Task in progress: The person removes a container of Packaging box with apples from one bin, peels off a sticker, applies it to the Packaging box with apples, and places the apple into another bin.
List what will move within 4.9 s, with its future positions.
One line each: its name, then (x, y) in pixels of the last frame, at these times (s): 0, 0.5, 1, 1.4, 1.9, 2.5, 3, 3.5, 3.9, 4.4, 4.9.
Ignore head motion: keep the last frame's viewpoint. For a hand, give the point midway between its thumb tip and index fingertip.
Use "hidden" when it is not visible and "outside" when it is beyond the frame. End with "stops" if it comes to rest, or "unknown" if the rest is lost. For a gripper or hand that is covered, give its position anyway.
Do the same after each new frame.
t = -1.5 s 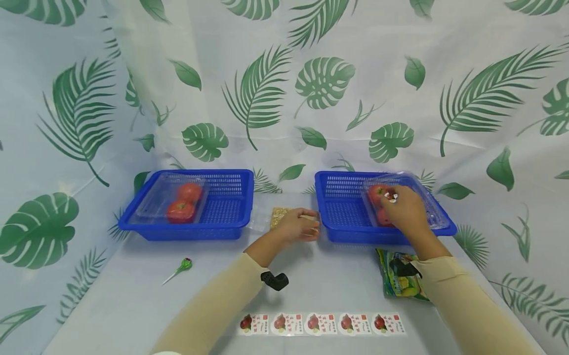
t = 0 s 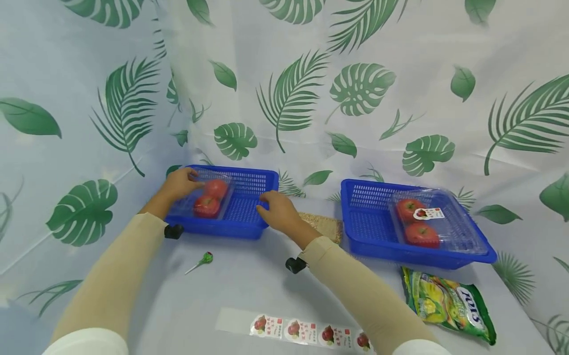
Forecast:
clear box of two pale red apples: (204, 196) (201, 196) (202, 195) (205, 194) (212, 192) (224, 192) (232, 206) (241, 240) (253, 260) (274, 273) (285, 279)
left hand: (211, 181) (198, 179) (198, 182) (196, 180) (203, 173) (210, 166) (210, 168) (228, 204) (242, 220) (255, 236) (260, 250)
right hand: (268, 203) (243, 202) (228, 209) (228, 213) (234, 194) (260, 192) (276, 207) (291, 235) (308, 251) (325, 249) (340, 261)

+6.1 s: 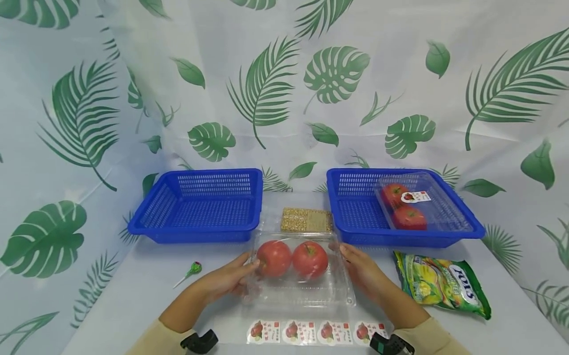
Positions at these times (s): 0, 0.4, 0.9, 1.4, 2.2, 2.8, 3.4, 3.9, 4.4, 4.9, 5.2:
strip of apple stickers: (310, 332) (310, 332) (310, 332) (311, 334) (306, 327) (301, 319) (307, 327) (313, 324) (325, 296) (320, 304) (312, 308)
apple label sticker: (264, 331) (264, 331) (264, 331) (264, 331) (262, 325) (256, 316) (263, 330) (276, 321) (300, 282) (301, 285) (302, 290)
left hand: (266, 255) (266, 255) (258, 272) (256, 317) (257, 317) (246, 314) (258, 331) (274, 319) (293, 280) (298, 284) (300, 284)
right hand: (344, 247) (346, 247) (348, 246) (346, 248) (349, 253) (351, 257) (347, 255) (355, 246) (322, 268) (311, 283) (310, 287)

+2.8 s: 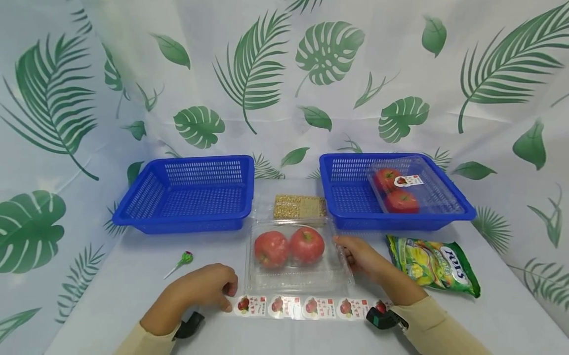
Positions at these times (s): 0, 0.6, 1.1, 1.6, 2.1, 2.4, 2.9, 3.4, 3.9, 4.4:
strip of apple stickers: (296, 307) (302, 314) (309, 310) (321, 283) (315, 292) (308, 296) (305, 296) (307, 296) (309, 297) (312, 300)
apple label sticker: (251, 305) (258, 319) (271, 310) (295, 270) (296, 273) (297, 278) (297, 280) (299, 285) (300, 285) (305, 288)
left hand: (240, 303) (253, 320) (269, 308) (287, 268) (293, 272) (295, 272) (296, 273) (297, 272) (297, 274) (297, 283)
right hand: (345, 243) (341, 241) (349, 233) (317, 255) (306, 270) (305, 275) (304, 274) (300, 281) (306, 282) (313, 286)

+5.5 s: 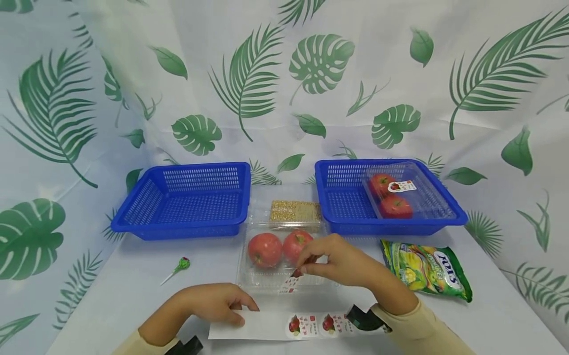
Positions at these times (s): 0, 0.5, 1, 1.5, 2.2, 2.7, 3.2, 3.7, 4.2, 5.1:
apple label sticker: (291, 282) (299, 266) (308, 271) (297, 266) (290, 247) stops
left hand: (260, 320) (248, 325) (238, 316) (238, 276) (279, 261) (291, 269) (290, 269) (291, 271) (291, 270) (295, 249)
right hand: (309, 270) (316, 256) (319, 257) (308, 253) (301, 234) (299, 233) (295, 234) (295, 236) (294, 238) (302, 259)

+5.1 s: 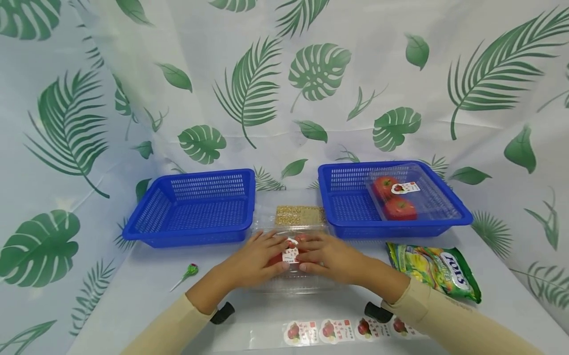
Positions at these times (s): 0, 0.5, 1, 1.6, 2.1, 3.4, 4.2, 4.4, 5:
clear box of two pale red apples: (292, 260) (292, 260) (292, 260) (292, 260) (292, 261) (291, 272) (283, 254) (282, 250) (288, 243)
apple label sticker: (290, 251) (290, 251) (290, 251) (290, 251) (290, 250) (290, 259) (283, 237) (281, 234) (284, 226)
left hand: (299, 252) (296, 267) (290, 273) (262, 267) (263, 286) (248, 282) (241, 255) (261, 256) (271, 236)
right hand: (306, 262) (311, 269) (308, 260) (343, 247) (343, 244) (346, 260) (343, 251) (344, 254) (337, 261)

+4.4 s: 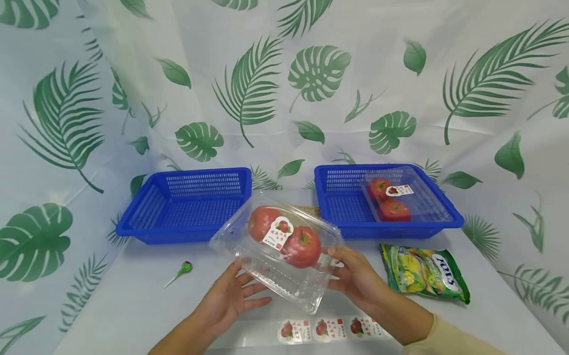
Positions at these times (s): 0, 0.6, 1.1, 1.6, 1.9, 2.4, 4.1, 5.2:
clear box of two pale red apples: (279, 248) (285, 242) (301, 231) (328, 224) (338, 216) (344, 209) (335, 185) hidden
apple label sticker: (278, 233) (281, 225) (296, 213) (324, 208) (335, 202) (339, 195) (332, 173) hidden
left hand: (258, 254) (268, 235) (282, 216) (311, 208) (319, 203) (324, 198) (320, 179) unknown
right hand: (340, 254) (332, 261) (380, 227) (420, 198) (428, 193) (430, 198) (428, 188) unknown

